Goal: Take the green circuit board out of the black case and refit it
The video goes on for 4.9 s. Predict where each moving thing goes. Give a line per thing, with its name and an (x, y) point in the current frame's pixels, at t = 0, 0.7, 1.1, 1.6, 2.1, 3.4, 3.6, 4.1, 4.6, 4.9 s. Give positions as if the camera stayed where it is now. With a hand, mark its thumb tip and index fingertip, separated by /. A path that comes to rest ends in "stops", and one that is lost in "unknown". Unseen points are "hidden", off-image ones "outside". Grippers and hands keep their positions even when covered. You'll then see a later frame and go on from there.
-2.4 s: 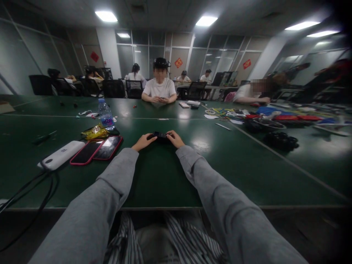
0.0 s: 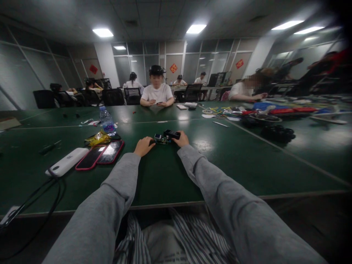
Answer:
left hand: (155, 143)/(154, 141) (155, 142)/(153, 140) (152, 141)/(150, 139) (150, 141)/(149, 139) (151, 141)/(150, 139) (143, 139)/(143, 137) (128, 137)/(123, 135) (127, 135)/(120, 133) (160, 141)/(152, 130) (160, 140)/(153, 129)
right hand: (173, 139)/(176, 132) (172, 140)/(167, 135) (167, 142)/(166, 138) (165, 142)/(164, 138) (168, 139)/(166, 134) stops

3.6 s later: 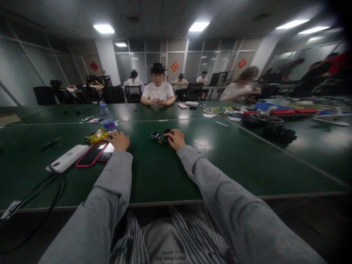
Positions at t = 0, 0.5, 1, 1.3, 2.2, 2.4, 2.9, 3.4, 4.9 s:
black plastic case: (169, 133) (170, 134) (169, 132) (169, 131) (168, 126) (164, 128) (161, 132) stops
left hand: (129, 136)/(124, 133) (128, 133)/(121, 131) (160, 140)/(153, 128) (161, 138)/(154, 127) (161, 139)/(158, 129) (161, 140)/(158, 130) (160, 138)/(153, 126) (160, 138)/(155, 127) (157, 131)/(158, 131)
right hand: (169, 138)/(164, 135) (169, 138)/(164, 134) (168, 139)/(165, 135) (168, 138)/(166, 133) (168, 131)/(170, 123) (164, 132)/(165, 124) (163, 135)/(162, 126) (163, 139)/(161, 128) (162, 135)/(162, 130)

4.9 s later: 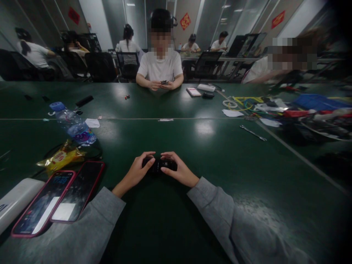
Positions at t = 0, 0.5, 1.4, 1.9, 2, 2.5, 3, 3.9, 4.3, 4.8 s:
black plastic case: (159, 165) (161, 161) (161, 159) (161, 159) (162, 157) (166, 155) (182, 143) (181, 146) (180, 147) (178, 145)
left hand: (154, 159)/(156, 153) (158, 168)/(154, 150) (157, 166)/(156, 151) (156, 164)/(152, 148) (156, 163)/(150, 149) (156, 164)/(151, 149) (154, 163)/(153, 150) stops
right hand: (163, 169)/(162, 155) (165, 164)/(167, 151) (168, 160)/(169, 150) (164, 168)/(167, 150) (164, 167)/(166, 152) (165, 163)/(171, 151) (181, 149)/(188, 143) (180, 151)/(185, 143) (181, 151)/(186, 142) (177, 153)/(184, 142)

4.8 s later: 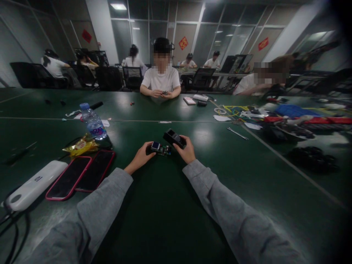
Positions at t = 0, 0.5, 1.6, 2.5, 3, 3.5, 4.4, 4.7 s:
black plastic case: (175, 139) (170, 142) (161, 150) (162, 153) (162, 152) (160, 149) (176, 139) (175, 141)
right hand: (174, 145)/(180, 137) (171, 148)/(176, 139) (164, 155)/(165, 145) (164, 158)/(163, 148) (165, 153)/(164, 147) (168, 148)/(167, 147) (175, 144)/(181, 137) (174, 146)/(179, 140)

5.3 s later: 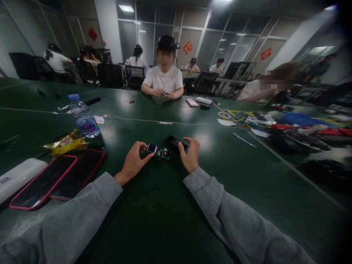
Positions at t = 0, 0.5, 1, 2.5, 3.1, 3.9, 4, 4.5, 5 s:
black plastic case: (176, 144) (174, 144) (163, 147) (157, 157) (158, 156) (159, 153) stops
left hand: (152, 154)/(146, 147) (150, 157)/(147, 147) (150, 158)/(147, 145) (156, 162)/(153, 144) (152, 151)/(151, 145) (150, 148)/(151, 149) stops
right hand: (181, 144)/(184, 139) (175, 148)/(179, 140) (165, 154)/(168, 141) (162, 163)/(161, 152) (164, 156)/(165, 148) (169, 149)/(167, 146) stops

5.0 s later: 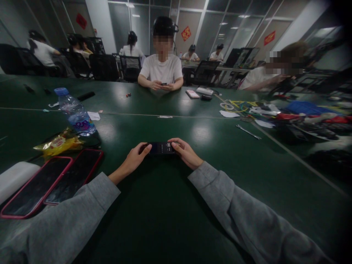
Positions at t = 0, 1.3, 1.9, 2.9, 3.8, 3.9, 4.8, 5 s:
black plastic case: (160, 148) (159, 149) (160, 146) (177, 138) (176, 139) (175, 139) (160, 148) (159, 148)
left hand: (150, 145)/(151, 145) (154, 155)/(151, 141) (153, 153)/(148, 142) (151, 154)/(149, 142) (151, 154)/(150, 142) (151, 154)/(150, 142) (153, 155)/(147, 139) (154, 156)/(147, 139)
right hand: (172, 144)/(169, 142) (171, 144)/(169, 142) (165, 155)/(166, 140) (178, 143)/(185, 136) (178, 143)/(182, 135) (177, 143)/(182, 134) (164, 156)/(165, 143) (164, 157)/(165, 143)

